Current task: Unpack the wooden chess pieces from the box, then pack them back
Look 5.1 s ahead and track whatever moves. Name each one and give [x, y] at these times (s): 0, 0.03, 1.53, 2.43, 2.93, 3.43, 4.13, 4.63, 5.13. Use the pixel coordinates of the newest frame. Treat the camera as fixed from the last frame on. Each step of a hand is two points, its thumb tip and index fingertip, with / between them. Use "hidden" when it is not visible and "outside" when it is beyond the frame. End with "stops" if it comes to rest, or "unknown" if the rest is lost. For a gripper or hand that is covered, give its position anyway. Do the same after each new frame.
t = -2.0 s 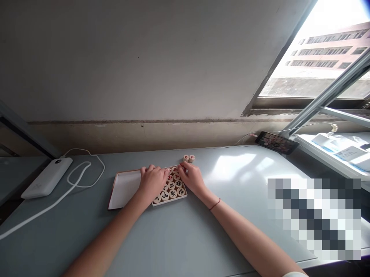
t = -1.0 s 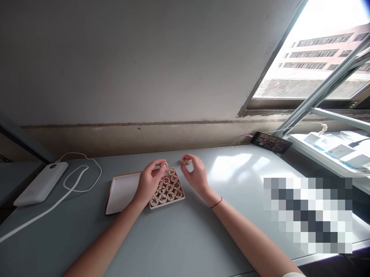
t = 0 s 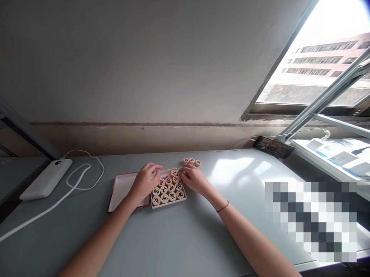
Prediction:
round wooden piece, red character: [155, 172] [154, 172] [198, 160] stops
round wooden piece, red character: hidden hidden [176, 171] [180, 168] [182, 166] [204, 162] stops
round wooden piece, red character: hidden hidden hidden hidden [180, 169] [169, 171] [207, 158] [203, 160] [203, 159]
left hand: [159, 170]/[162, 170] [157, 171]/[160, 170] [151, 173]/[154, 175] [177, 172]/[173, 178] [182, 169]/[179, 170] [170, 175]/[171, 168] [172, 177]/[175, 170] [159, 171]/[161, 170] [156, 178]/[156, 181]
right hand: [182, 172]/[178, 173] [182, 172]/[178, 174] [199, 165]/[198, 162] [182, 173]/[180, 172] [187, 168]/[185, 162] [202, 161]/[201, 161] [207, 160]/[205, 155] [202, 161]/[201, 156] [179, 172]/[176, 176]

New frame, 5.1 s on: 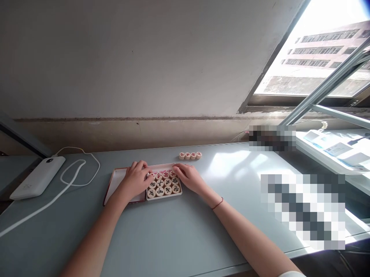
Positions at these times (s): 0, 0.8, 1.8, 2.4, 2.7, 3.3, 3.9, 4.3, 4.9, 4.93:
round wooden piece, red character: hidden [168, 168] [185, 163] [185, 163] [185, 163] [185, 163] hidden hidden hidden hidden
round wooden piece, red character: hidden [165, 171] [170, 171] [186, 160] stops
round wooden piece, red character: hidden hidden hidden hidden hidden hidden [173, 168] [190, 159] hidden hidden
round wooden piece, red character: hidden hidden hidden hidden hidden hidden [166, 169] [161, 164] [175, 169] [178, 164]
left hand: [152, 173]/[152, 176] [165, 173]/[167, 170] [168, 176]/[172, 169] [165, 172]/[167, 168] [162, 170]/[164, 168] [162, 176]/[157, 177] [167, 172]/[164, 171] [164, 168]/[163, 164] [173, 178]/[175, 171] [174, 178]/[175, 170]
right hand: [175, 167]/[173, 170] [171, 174]/[166, 171] [170, 176]/[169, 170] [186, 166]/[184, 164] [186, 165]/[184, 162] [176, 168]/[174, 170] [173, 172]/[171, 167] [192, 161]/[191, 161] [177, 171]/[173, 167] [181, 168]/[177, 163]

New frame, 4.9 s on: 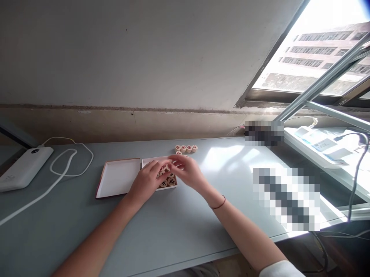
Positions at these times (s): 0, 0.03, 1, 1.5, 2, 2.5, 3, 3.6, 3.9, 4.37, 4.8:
round wooden piece, red character: [169, 162] [173, 158] [185, 154] stops
round wooden piece, red character: hidden hidden hidden hidden [167, 160] [191, 155] [191, 156] [191, 157] hidden hidden hidden
round wooden piece, red character: hidden hidden hidden hidden [164, 162] [154, 158] [179, 157] [191, 154] stops
left hand: [168, 171]/[169, 164] [168, 171]/[169, 163] [158, 167]/[162, 166] [162, 167]/[160, 171] [163, 164]/[162, 164] [159, 163]/[157, 155] [166, 170]/[168, 161] [160, 167]/[165, 162] [161, 167]/[166, 165] [162, 167]/[163, 168] [167, 167]/[163, 171]
right hand: [171, 164]/[168, 160] [175, 161]/[171, 156] [182, 157]/[178, 155] [170, 164]/[168, 166] [171, 161]/[167, 158] [194, 155]/[194, 155] [177, 160]/[174, 157] [192, 158]/[193, 152] [192, 158]/[193, 156] [180, 157]/[178, 160] [172, 162]/[169, 166]

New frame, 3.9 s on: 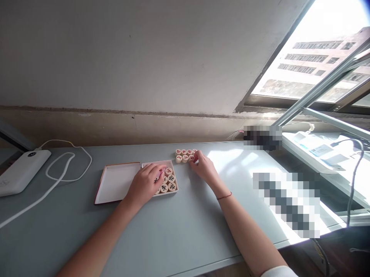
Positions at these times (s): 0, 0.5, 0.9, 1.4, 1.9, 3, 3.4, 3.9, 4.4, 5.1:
round wooden piece, red character: hidden hidden hidden hidden [167, 169] [194, 154] [198, 159] [197, 160] hidden hidden
round wooden piece, red character: hidden hidden hidden hidden hidden [162, 168] [160, 169] [169, 170] [198, 157] [197, 157]
left hand: [163, 172]/[167, 169] [163, 171]/[164, 172] [168, 172]/[164, 175] [168, 172]/[166, 174] [162, 170]/[162, 170] [162, 171]/[164, 167] [161, 172]/[161, 170] [167, 174]/[172, 167] [166, 174]/[170, 165] [148, 175]/[148, 182]
right hand: [193, 162]/[194, 159] [181, 161]/[179, 164] [173, 167]/[170, 170] [173, 166]/[170, 172] [171, 172]/[165, 170] [193, 153]/[192, 151] [201, 162]/[198, 162] [168, 175]/[166, 171] [199, 159]/[198, 158] [174, 169]/[170, 169]

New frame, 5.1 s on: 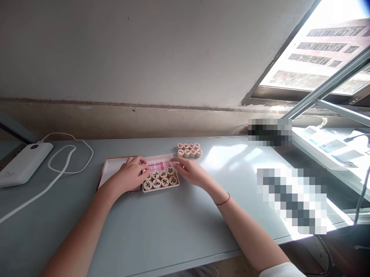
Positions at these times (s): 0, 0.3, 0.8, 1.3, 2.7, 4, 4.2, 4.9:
round wooden piece, black character: [149, 176] [147, 177] [147, 177] [174, 161] [182, 161] hidden hidden hidden
round wooden piece, black character: hidden hidden [143, 177] [157, 160] [183, 158] stops
round wooden piece, black character: hidden hidden hidden hidden hidden [160, 167] [167, 166] [186, 159]
round wooden piece, black character: hidden hidden hidden hidden hidden [157, 170] [161, 167] [166, 169]
left hand: [149, 169]/[148, 176] [147, 178]/[150, 179] [148, 179]/[147, 180] [160, 164]/[158, 160] [159, 168]/[163, 164] [160, 168]/[159, 170] [163, 166]/[163, 168] [168, 173]/[167, 166]
right hand: [175, 163]/[171, 163] [170, 166]/[176, 176] [171, 165]/[174, 174] [174, 163]/[174, 160] [182, 164]/[179, 159] [167, 170]/[166, 167] [167, 170]/[167, 171] [184, 162]/[187, 168]

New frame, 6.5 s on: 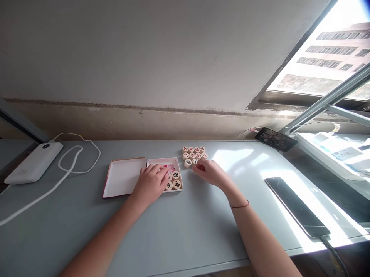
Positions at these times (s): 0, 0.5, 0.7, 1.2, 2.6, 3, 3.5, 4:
round wooden piece, black character: hidden hidden [170, 168] [202, 161] [199, 166] [199, 166] hidden hidden
round wooden piece, black character: hidden hidden [167, 170] [164, 165] [201, 162] stops
left hand: [166, 174]/[170, 173] [168, 177]/[167, 181] [168, 173]/[170, 172] [165, 169]/[167, 165] [174, 180]/[179, 171] [172, 179]/[177, 171] [176, 177]/[174, 178] [178, 173]/[178, 173]
right hand: [193, 168]/[199, 172] [175, 175]/[173, 176] [177, 173]/[174, 170] [199, 160]/[206, 170] [201, 165]/[210, 174] [201, 167]/[209, 171] [180, 172]/[174, 175] [180, 172]/[178, 173]

